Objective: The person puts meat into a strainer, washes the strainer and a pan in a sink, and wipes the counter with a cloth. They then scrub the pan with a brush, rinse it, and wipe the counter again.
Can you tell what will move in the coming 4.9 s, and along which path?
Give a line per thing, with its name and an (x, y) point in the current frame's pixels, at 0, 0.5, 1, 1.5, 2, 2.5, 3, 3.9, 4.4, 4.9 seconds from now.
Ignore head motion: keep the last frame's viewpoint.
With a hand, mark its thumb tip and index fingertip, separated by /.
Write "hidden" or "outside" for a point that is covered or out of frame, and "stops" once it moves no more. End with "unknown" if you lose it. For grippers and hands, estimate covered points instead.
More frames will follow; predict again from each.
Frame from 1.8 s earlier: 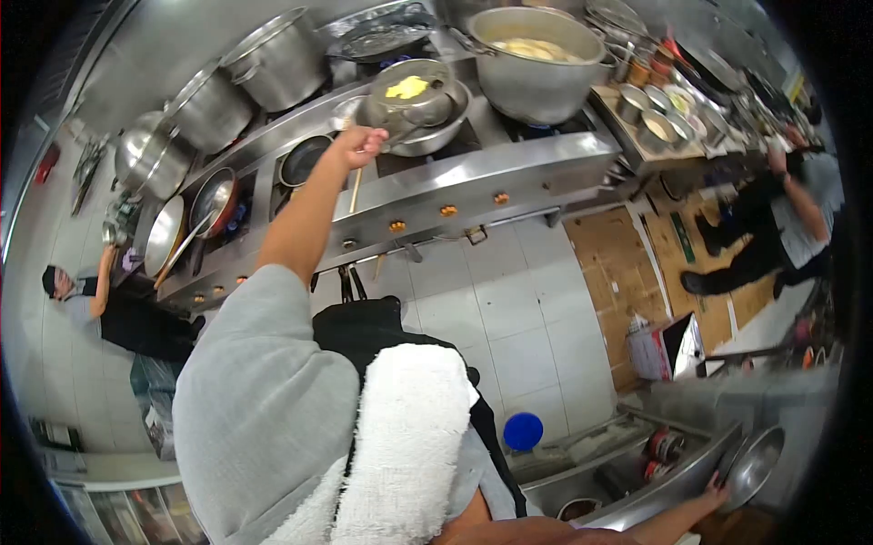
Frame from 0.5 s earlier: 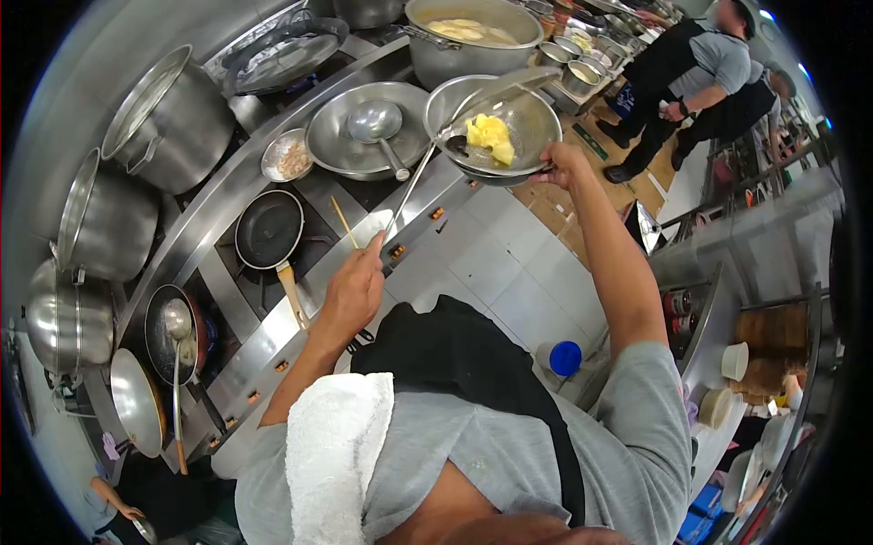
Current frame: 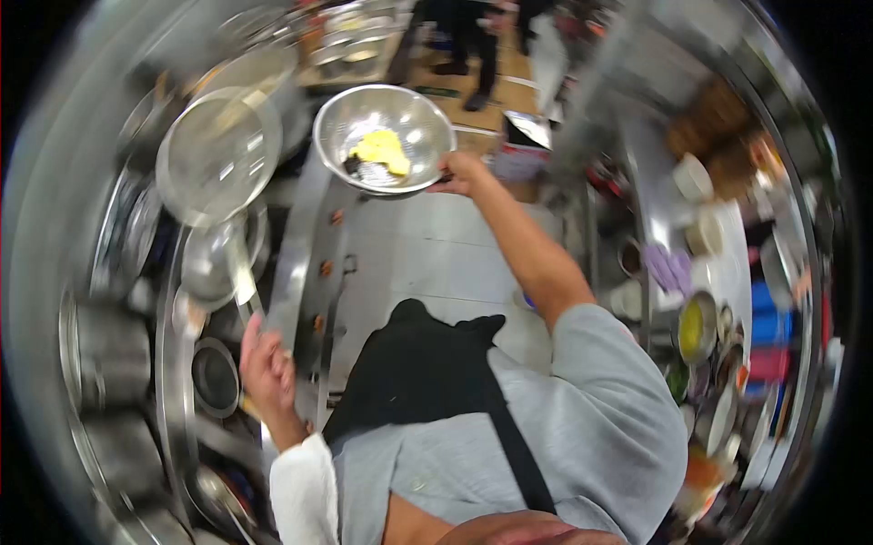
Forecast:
long-handled mesh strainer: (218, 158) (161, 227) (179, 237) (209, 242) stops
medium steel bowl: (385, 139) (657, 149) (674, 172) stops
yellow cooked egg: (381, 151) (652, 160) (669, 180) stops
small black frying pan with wooden handle: (214, 376) (214, 376) (214, 376) (214, 376) (208, 388) (233, 402) (411, 415) hidden hidden hidden
left hand: (267, 339)/(256, 316) (252, 338)/(234, 326) (259, 347)/(243, 336) (248, 345)/(260, 337) (257, 425)/(258, 430) (293, 457)/(291, 455) (419, 471)/(416, 473) (329, 366)/(327, 371) (397, 452)/(387, 449) (235, 373)/(240, 375)
right hand: (439, 161)/(434, 157) (646, 188)/(652, 189) (612, 174)/(596, 174) (469, 270)/(470, 278) (440, 276)/(440, 286) (433, 364)/(439, 367) (463, 472)/(468, 463) (452, 477)/(457, 466) (468, 462)/(467, 455) (394, 374)/(397, 369)

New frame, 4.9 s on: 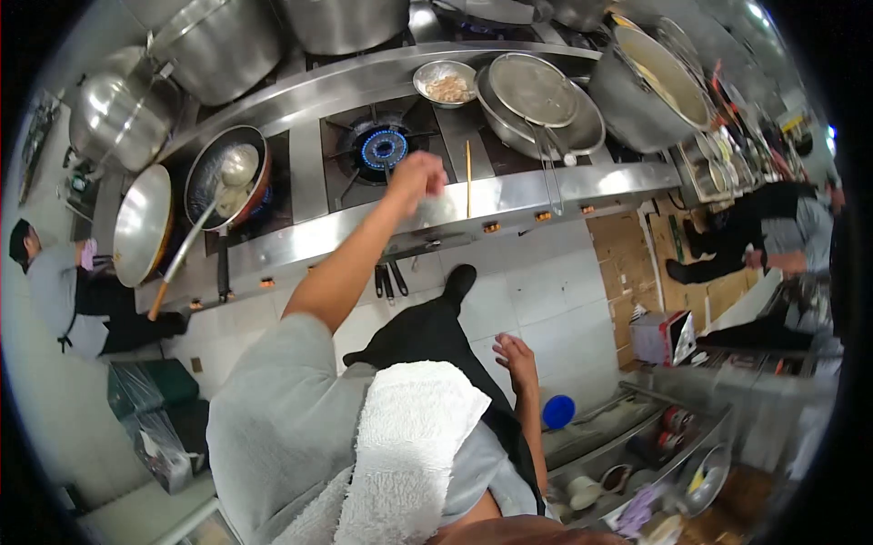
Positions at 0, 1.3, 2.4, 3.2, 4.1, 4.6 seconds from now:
small steel meat bowl: (446, 82) (446, 82) (524, 69) (537, 93) stops
floured raw meat pieces: (446, 89) (446, 89) (529, 76) (549, 96) (550, 93) (562, 56)
left hand: (442, 168)/(442, 174) (441, 216)/(443, 220) (499, 67)/(494, 71) (549, 101)/(550, 84) (545, 82)/(549, 75) (569, 35)/(570, 31)
right hand: (505, 339)/(500, 337) (577, 289)/(574, 295) (622, 163)/(612, 168) (560, 217)/(558, 218) (587, 209)/(587, 218) (586, 46)/(563, 48)

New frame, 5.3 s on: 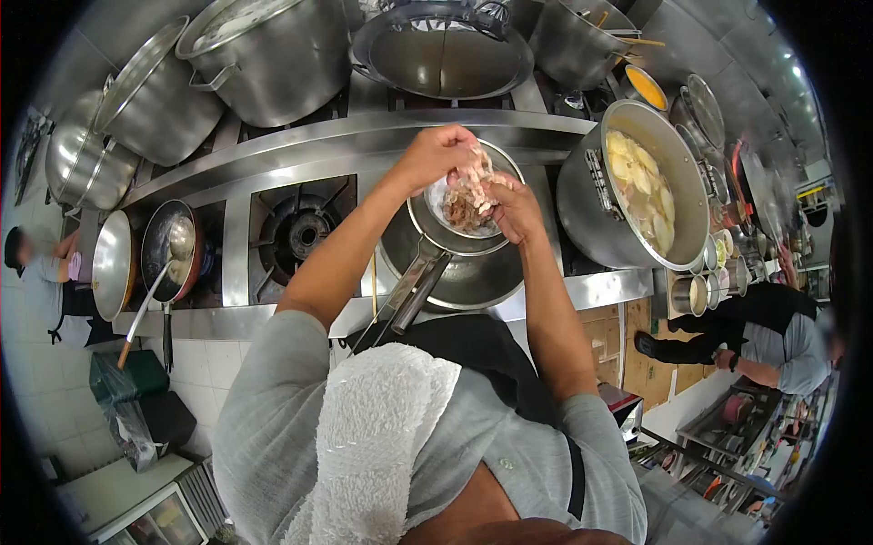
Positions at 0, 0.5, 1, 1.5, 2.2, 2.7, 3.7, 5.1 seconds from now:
floured raw meat pieces: (476, 188) (479, 195) (482, 193) (494, 193) (488, 191) (482, 196) (482, 202) (479, 191)
left hand: (469, 149)/(476, 142) (456, 122)/(464, 134) (466, 142)/(473, 150) (473, 69)/(464, 71) (485, 190)/(488, 175) (488, 190)/(491, 186) (460, 136)/(459, 139) (477, 121)/(477, 112)
right hand: (487, 185)/(482, 176) (496, 186)/(486, 177) (494, 191)/(488, 179) (510, 177)/(491, 177) (494, 186)/(490, 182) (489, 196)/(486, 193) (493, 193)/(487, 183) (491, 188)/(478, 181)

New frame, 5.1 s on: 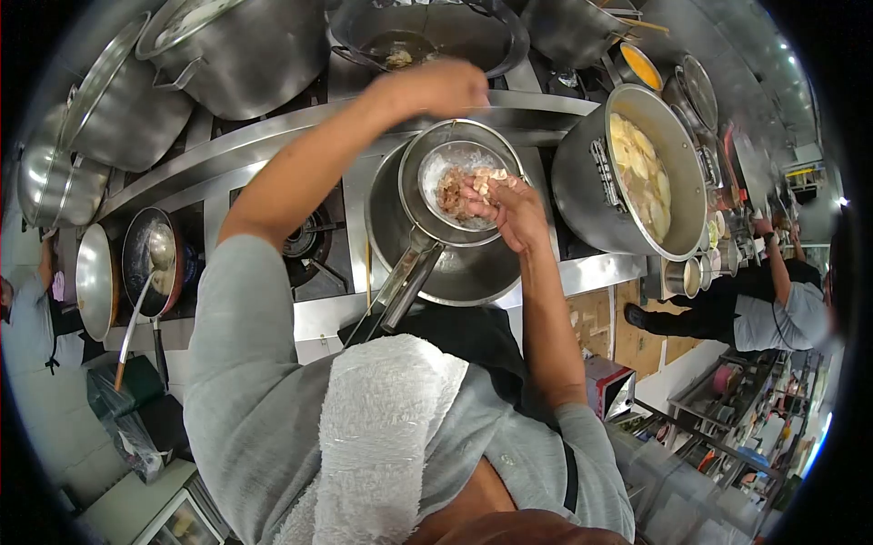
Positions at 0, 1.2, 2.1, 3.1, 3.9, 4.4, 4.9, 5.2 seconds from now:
floured raw meat pieces: (482, 188) (500, 194) (488, 185) (509, 189) (495, 196) (489, 200) (500, 166) (492, 172)
left hand: (478, 111)/(476, 99) (499, 146)/(498, 152) (499, 15)/(480, 28) (515, 156)/(521, 151) (482, 158)/(489, 140) (474, 200)/(486, 185) (482, 164)/(505, 149) (514, 124)/(517, 117)
right hand: (493, 183)/(478, 175) (508, 176)/(478, 181) (502, 189)/(491, 195) (570, 165)/(511, 153) (542, 187)/(507, 183) (502, 195)/(492, 186) (482, 185)/(506, 140) (471, 199)/(491, 163)

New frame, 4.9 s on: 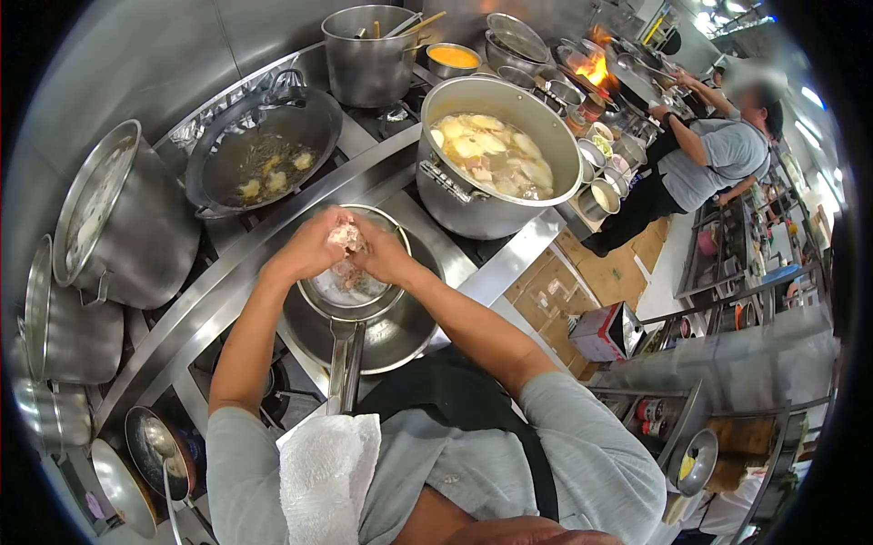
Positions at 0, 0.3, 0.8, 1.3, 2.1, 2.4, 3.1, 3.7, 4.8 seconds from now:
floured raw meat pieces: (348, 240) (341, 250) (367, 247) (360, 254) (348, 251) (346, 258) (361, 254) (356, 262) (352, 256)
left hand: (340, 245)/(350, 220) (331, 205)/(333, 195) (367, 221)/(367, 213) (356, 244)/(359, 228) (332, 206)/(344, 205) (349, 243)/(349, 226) (352, 246)/(345, 235) (353, 246)/(356, 243) (233, 156)/(228, 164)
right hand: (354, 259)/(352, 211) (357, 273)/(357, 234) (377, 207)/(340, 220) (353, 241)/(344, 233) (361, 243)/(344, 237) (352, 234)/(341, 230) (368, 240)/(360, 234) (358, 250)/(355, 243) (358, 254)/(345, 241)

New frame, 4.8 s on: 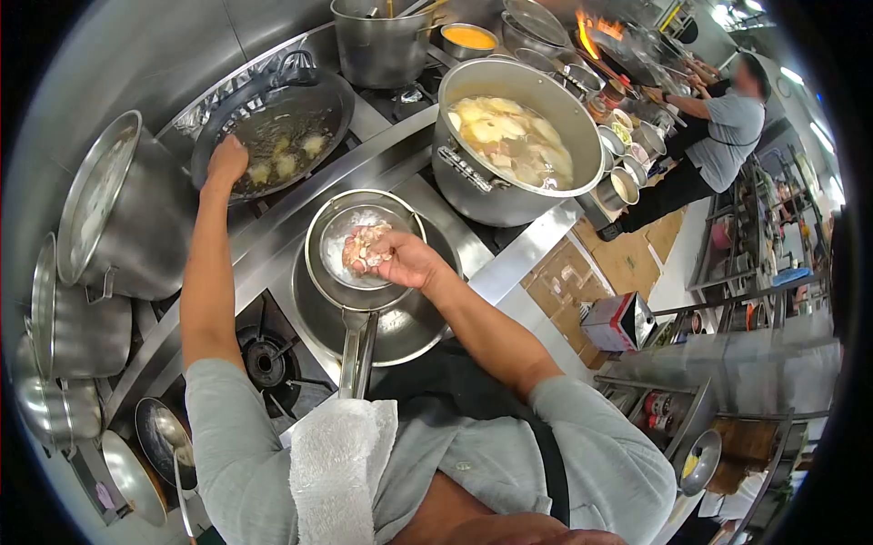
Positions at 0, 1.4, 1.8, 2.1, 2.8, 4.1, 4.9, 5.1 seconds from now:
floured raw meat pieces: (366, 248) (383, 245) (374, 247) (388, 247) (379, 250) (390, 248) (383, 240) (390, 241)
left hand: (239, 142)/(234, 149) (336, 215)/(353, 206) (361, 239)/(361, 228) (323, 212)/(332, 208) (268, 80)/(270, 94) (376, 242)/(381, 220) (371, 231)/(370, 225) (354, 226)/(354, 220)
right hand: (372, 245)/(358, 231) (374, 241)/(367, 228) (364, 251)/(364, 246) (382, 227)/(376, 229) (384, 222)/(366, 234) (384, 230)/(376, 230) (381, 242)/(374, 231) (390, 239)/(384, 226)

